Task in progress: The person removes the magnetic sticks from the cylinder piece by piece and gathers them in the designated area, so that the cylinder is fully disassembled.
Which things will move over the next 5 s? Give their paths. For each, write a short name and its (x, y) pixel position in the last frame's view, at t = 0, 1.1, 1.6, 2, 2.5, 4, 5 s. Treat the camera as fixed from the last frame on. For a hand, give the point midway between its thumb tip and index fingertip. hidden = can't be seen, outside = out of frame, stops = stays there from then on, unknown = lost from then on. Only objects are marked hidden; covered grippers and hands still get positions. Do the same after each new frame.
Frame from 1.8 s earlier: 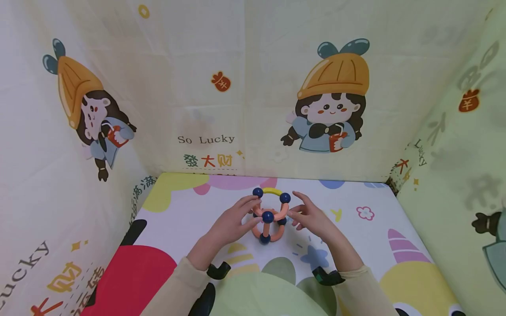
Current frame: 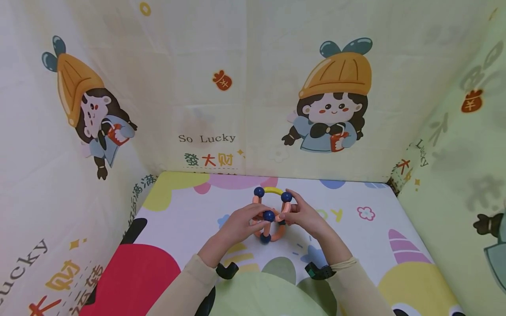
curved orange magnetic stick: (283, 212) (284, 213) (285, 214) (284, 214) (284, 214) (281, 219) (267, 222)
dark blue magnetic ball: (286, 197) (286, 197) (286, 197) (287, 197) (286, 197) (285, 204) (278, 213)
straight orange magnetic stick: (284, 206) (284, 206) (284, 207) (283, 207) (283, 207) (283, 216) (275, 225)
left hand: (271, 221) (269, 219) (257, 223) (263, 233) (268, 241) (261, 239) (250, 228)
right hand: (282, 202) (286, 201) (287, 202) (289, 200) (286, 195) (284, 203) (279, 213)

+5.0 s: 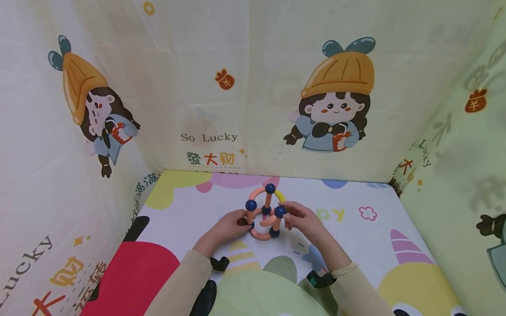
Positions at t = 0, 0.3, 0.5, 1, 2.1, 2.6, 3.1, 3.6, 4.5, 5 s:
curved orange magnetic stick: (268, 221) (265, 222) (265, 221) (265, 221) (263, 220) (263, 220) (263, 219) (263, 219) (256, 224) (241, 225)
left hand: (252, 226) (251, 224) (250, 224) (251, 221) (245, 221) (254, 226) (268, 220) (271, 223) (263, 228) (247, 228)
right hand: (281, 212) (279, 213) (278, 214) (278, 208) (284, 196) (281, 198) (278, 199) stops

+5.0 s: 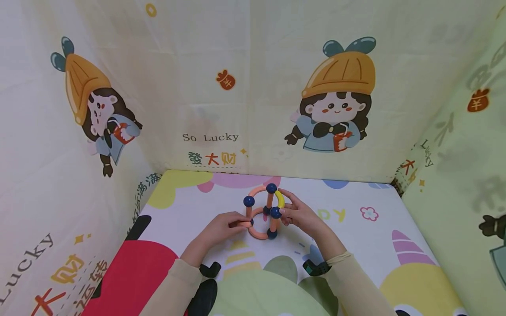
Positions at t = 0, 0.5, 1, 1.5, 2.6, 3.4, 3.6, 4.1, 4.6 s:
curved orange magnetic stick: (241, 225) (228, 218) (228, 214) stops
left hand: (248, 228) (232, 219) (231, 216) (232, 216) (249, 221) (250, 223) (251, 222) (252, 221) (257, 217)
right hand: (278, 200) (277, 201) (277, 200) (277, 200) (280, 191) (273, 188) (274, 189) (279, 193) (284, 200)

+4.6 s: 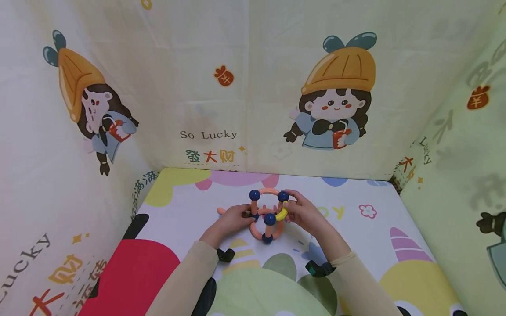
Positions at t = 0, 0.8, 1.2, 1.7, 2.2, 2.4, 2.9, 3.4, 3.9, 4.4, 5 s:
left hand: (256, 215) (256, 212) (255, 217) (270, 220) stops
right hand: (283, 198) (285, 203) (284, 203) (284, 203) (283, 204) (283, 203) (282, 203) (283, 204) (283, 205) (284, 207) (295, 215)

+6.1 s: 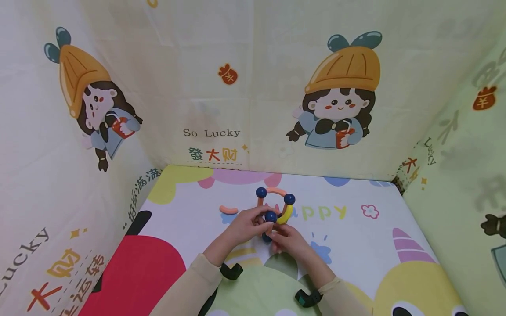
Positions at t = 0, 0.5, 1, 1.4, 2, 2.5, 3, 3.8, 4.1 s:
dark blue magnetic ball: (270, 217) (271, 217) (265, 212) (250, 207) (229, 200) stops
left hand: (276, 220) (276, 221) (268, 214) (253, 208) (230, 201) (230, 203) (230, 203) (243, 205) (261, 221)

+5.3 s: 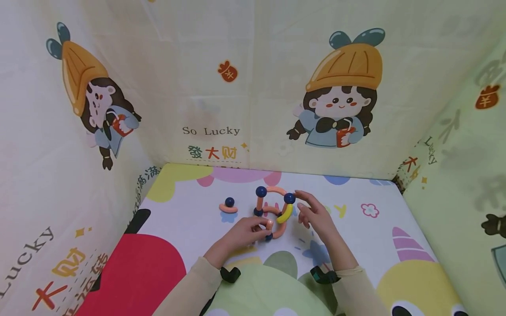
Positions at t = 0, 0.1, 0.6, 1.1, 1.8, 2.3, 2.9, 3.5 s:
straight orange magnetic stick: (269, 226) (269, 227) (267, 225) (264, 223) (240, 214) (231, 217) (227, 217) (226, 215)
left hand: (271, 233) (271, 233) (269, 234) (266, 232) (242, 219) (231, 218) (227, 219) (225, 216)
right hand: (296, 199) (293, 197) (287, 196) stops

